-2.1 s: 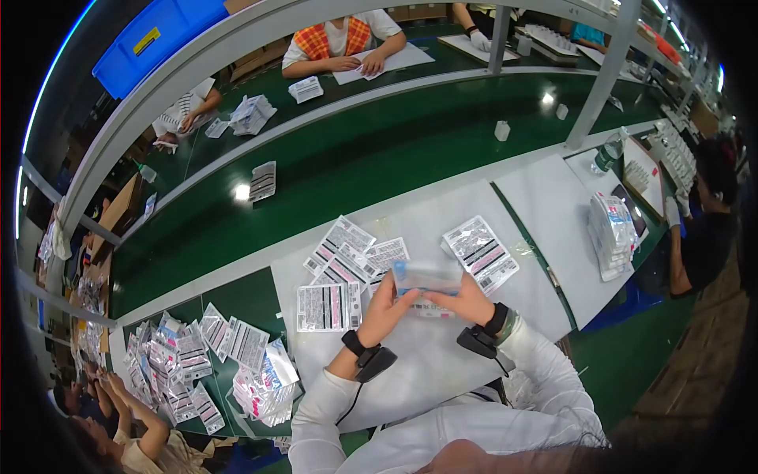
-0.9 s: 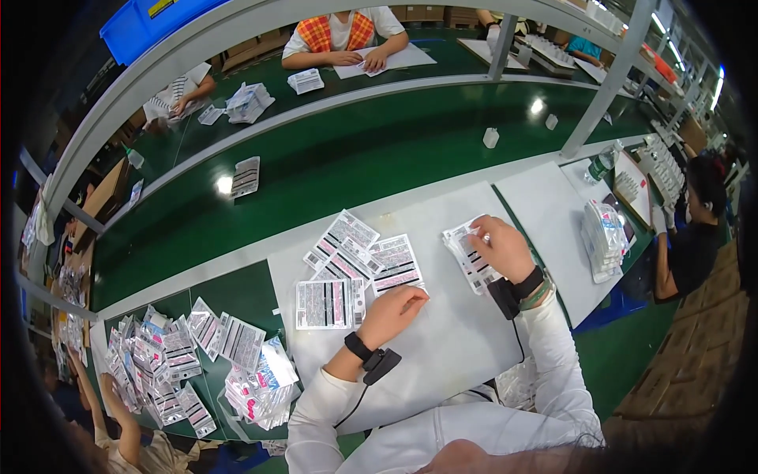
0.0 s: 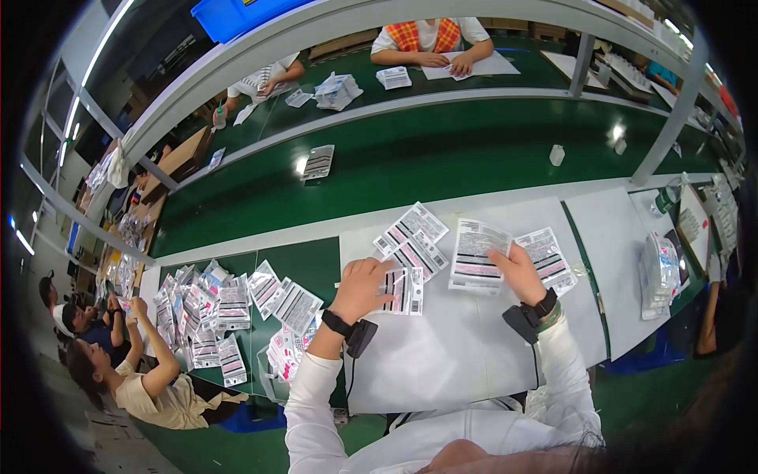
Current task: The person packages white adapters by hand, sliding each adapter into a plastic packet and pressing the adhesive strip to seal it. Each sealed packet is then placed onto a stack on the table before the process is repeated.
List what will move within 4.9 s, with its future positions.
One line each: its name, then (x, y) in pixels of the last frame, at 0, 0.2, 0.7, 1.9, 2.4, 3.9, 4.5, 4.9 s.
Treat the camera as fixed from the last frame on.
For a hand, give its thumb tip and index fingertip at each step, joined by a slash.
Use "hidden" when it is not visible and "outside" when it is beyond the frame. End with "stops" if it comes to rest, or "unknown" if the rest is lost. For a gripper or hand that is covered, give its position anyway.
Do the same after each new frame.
bunch of printed plastic packets: (480, 256) (471, 268) (462, 286) (449, 292) (468, 280) (473, 273) (476, 275) (468, 277)
printed plastic packet: (393, 290) (394, 295) (440, 317) hidden hidden hidden hidden hidden
printed plastic packet: (418, 255) (418, 255) (418, 255) (418, 255) (410, 267) hidden hidden hidden
left hand: (388, 294)/(390, 268) (393, 306)/(393, 279) (438, 293)/(446, 287) (423, 282)/(421, 257) (387, 273)/(385, 248) (391, 217)/(388, 210) (447, 264)/(440, 257) (329, 287)/(331, 274)
right hand: (489, 255)/(483, 243) (477, 260)/(471, 248) (461, 274)/(448, 273) (455, 284)/(448, 269) (472, 268)/(466, 256) (477, 265)/(470, 250) (477, 272)/(472, 257) (479, 268)/(476, 252)

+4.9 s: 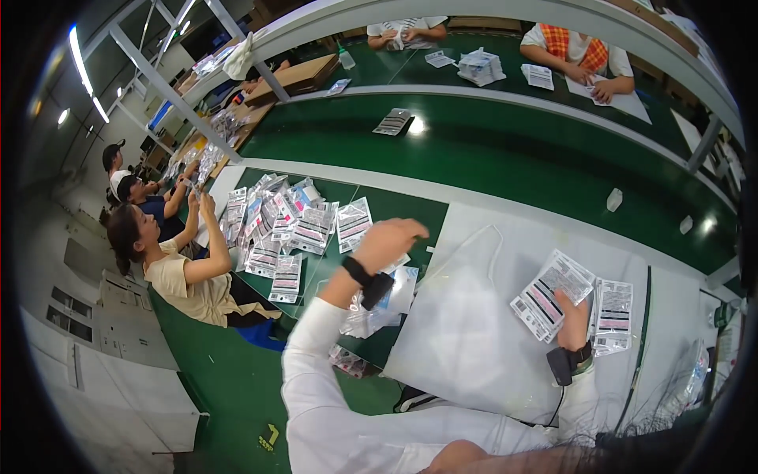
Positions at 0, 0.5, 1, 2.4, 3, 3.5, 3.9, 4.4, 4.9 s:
bunch of printed plastic packets: (552, 295) (554, 297) (554, 298) hidden (551, 293) (536, 294) (597, 303) (611, 305) (625, 306)
small bunch of printed packets: (382, 249) (377, 246) (329, 191) (349, 215) (378, 213) hidden hidden hidden hidden
left hand: (419, 247)/(426, 236) (386, 253)/(398, 242) (318, 195)/(312, 189) (361, 211)/(345, 207) (374, 204)/(366, 196) (541, 278)/(550, 237) (583, 298)/(586, 269) (592, 304)/(593, 288) (602, 259)/(602, 243)

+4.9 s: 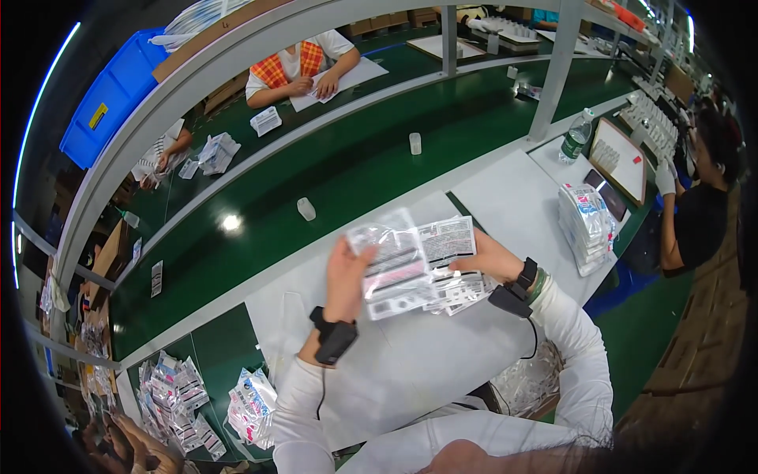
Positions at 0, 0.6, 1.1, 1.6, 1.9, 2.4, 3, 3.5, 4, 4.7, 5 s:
stack of printed plastic packets: (459, 292) (444, 275) (438, 269) (436, 275) (432, 264) (429, 267) (227, 329) (232, 338) stops
plastic packet with pink and blue print: hidden hidden hidden hidden hidden hidden (261, 395) (261, 395) (261, 395) (238, 299) (317, 281)
left hand: (371, 246)/(364, 231) (415, 256)/(392, 235) (409, 263)/(394, 257) (421, 268)/(406, 243) (426, 274)/(420, 254) (424, 277)/(416, 253) (231, 330)/(231, 317) (237, 348)/(222, 331) (245, 363)/(243, 350) (213, 315)/(221, 307) (330, 314)/(332, 298)
right hand: (450, 266)/(440, 232) (458, 250)/(450, 226) (452, 255)/(457, 235) (450, 260)/(446, 242) (450, 258)/(449, 235) (445, 270)/(440, 255) (390, 273)/(388, 252) (390, 277)/(384, 261) (386, 282)/(380, 272) (382, 286)/(377, 279) (386, 277)/(381, 265)

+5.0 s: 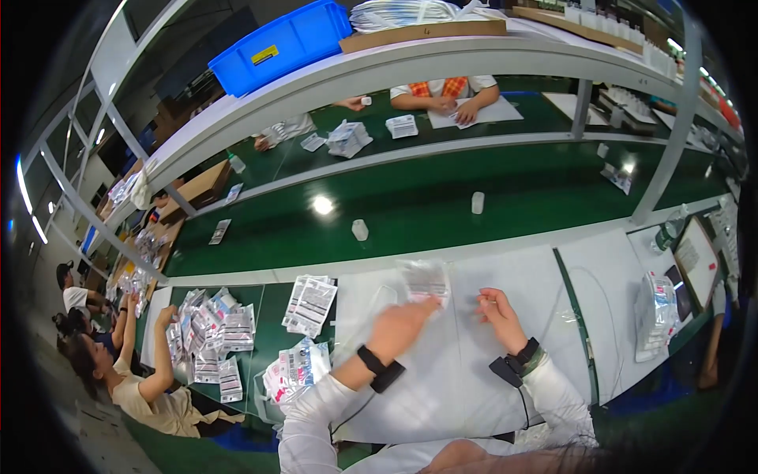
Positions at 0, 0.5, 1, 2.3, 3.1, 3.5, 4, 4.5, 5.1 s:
plastic packet with pink and blue print: (425, 284) (446, 306) (446, 309) (464, 308) (462, 311) (463, 309) (452, 310) (449, 314) (444, 323)
white adapter: (359, 229) (359, 229) (359, 229) (359, 229) (462, 187) (461, 207) (538, 271) (532, 275) (532, 275)
white adapter: (477, 203) (477, 203) (477, 203) (477, 203) (477, 203) (478, 214) (541, 260) (526, 266) (526, 266)
left hand: (422, 318)/(430, 305) (452, 323)/(453, 308) (445, 319)/(447, 313) (459, 318)/(462, 308) (461, 321)/(461, 315) (463, 321)/(462, 314) (458, 317)/(457, 313) (441, 325)/(439, 320) (432, 335)/(434, 332)
right hand: (482, 304)/(481, 293) (465, 303)/(452, 292) (462, 303)/(445, 285) (374, 246)/(364, 222) (444, 193)/(444, 175) (459, 219)/(456, 197) (532, 278)/(534, 253) (461, 308)/(445, 301) (454, 324)/(434, 314)

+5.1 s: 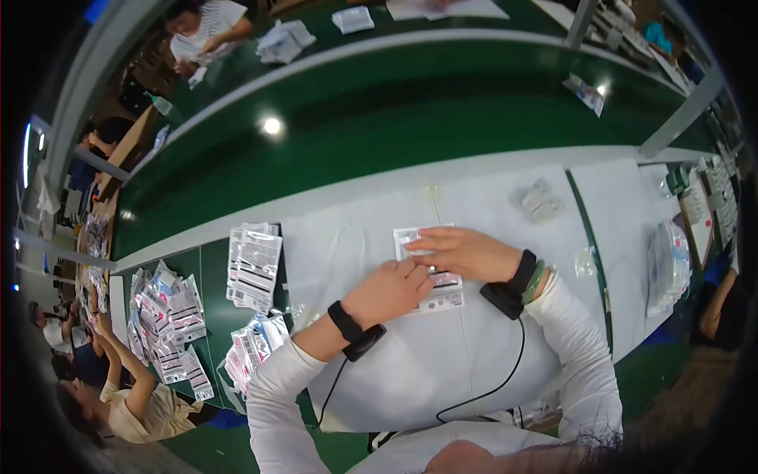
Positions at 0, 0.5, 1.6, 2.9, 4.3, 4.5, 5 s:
left hand: (415, 287)/(417, 284) (406, 311)/(407, 310) (414, 246)/(429, 223) (437, 257)/(458, 235) (416, 284)/(430, 265) (422, 280)/(433, 265) (410, 276)/(420, 263)
right hand: (442, 270)/(415, 260) (441, 278)/(416, 270) (415, 286)/(413, 279) (446, 274)/(444, 265) (447, 301)/(431, 299) (448, 302)/(436, 297) (439, 304)/(434, 296)

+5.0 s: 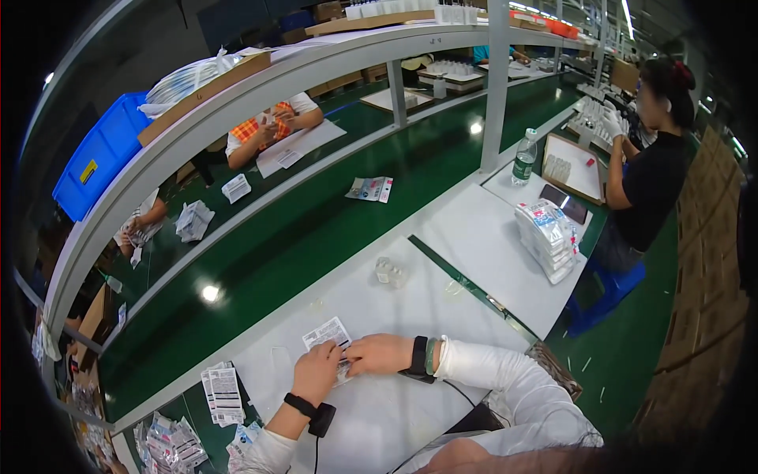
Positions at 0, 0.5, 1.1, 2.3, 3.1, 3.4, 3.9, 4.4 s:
plastic packet with pink and blue print: (332, 350) (339, 351) (348, 351) (343, 349) stops
white adapter: (394, 277) (391, 275) (360, 326) (362, 358) hidden hidden hidden hidden
left hand: (334, 364)/(337, 352) (337, 367)/(352, 351) (354, 367)/(361, 353) (351, 354)/(355, 344) (353, 363)/(356, 347) (340, 350)/(342, 340) (325, 349)/(326, 340) (324, 379)/(328, 360)
right hand: (361, 374)/(355, 370) (385, 298)/(375, 285) (364, 321)/(353, 310) (368, 372)/(364, 346) (365, 354)/(361, 339) (363, 354)/(347, 333) (359, 361)/(337, 330) (367, 360)/(348, 344)

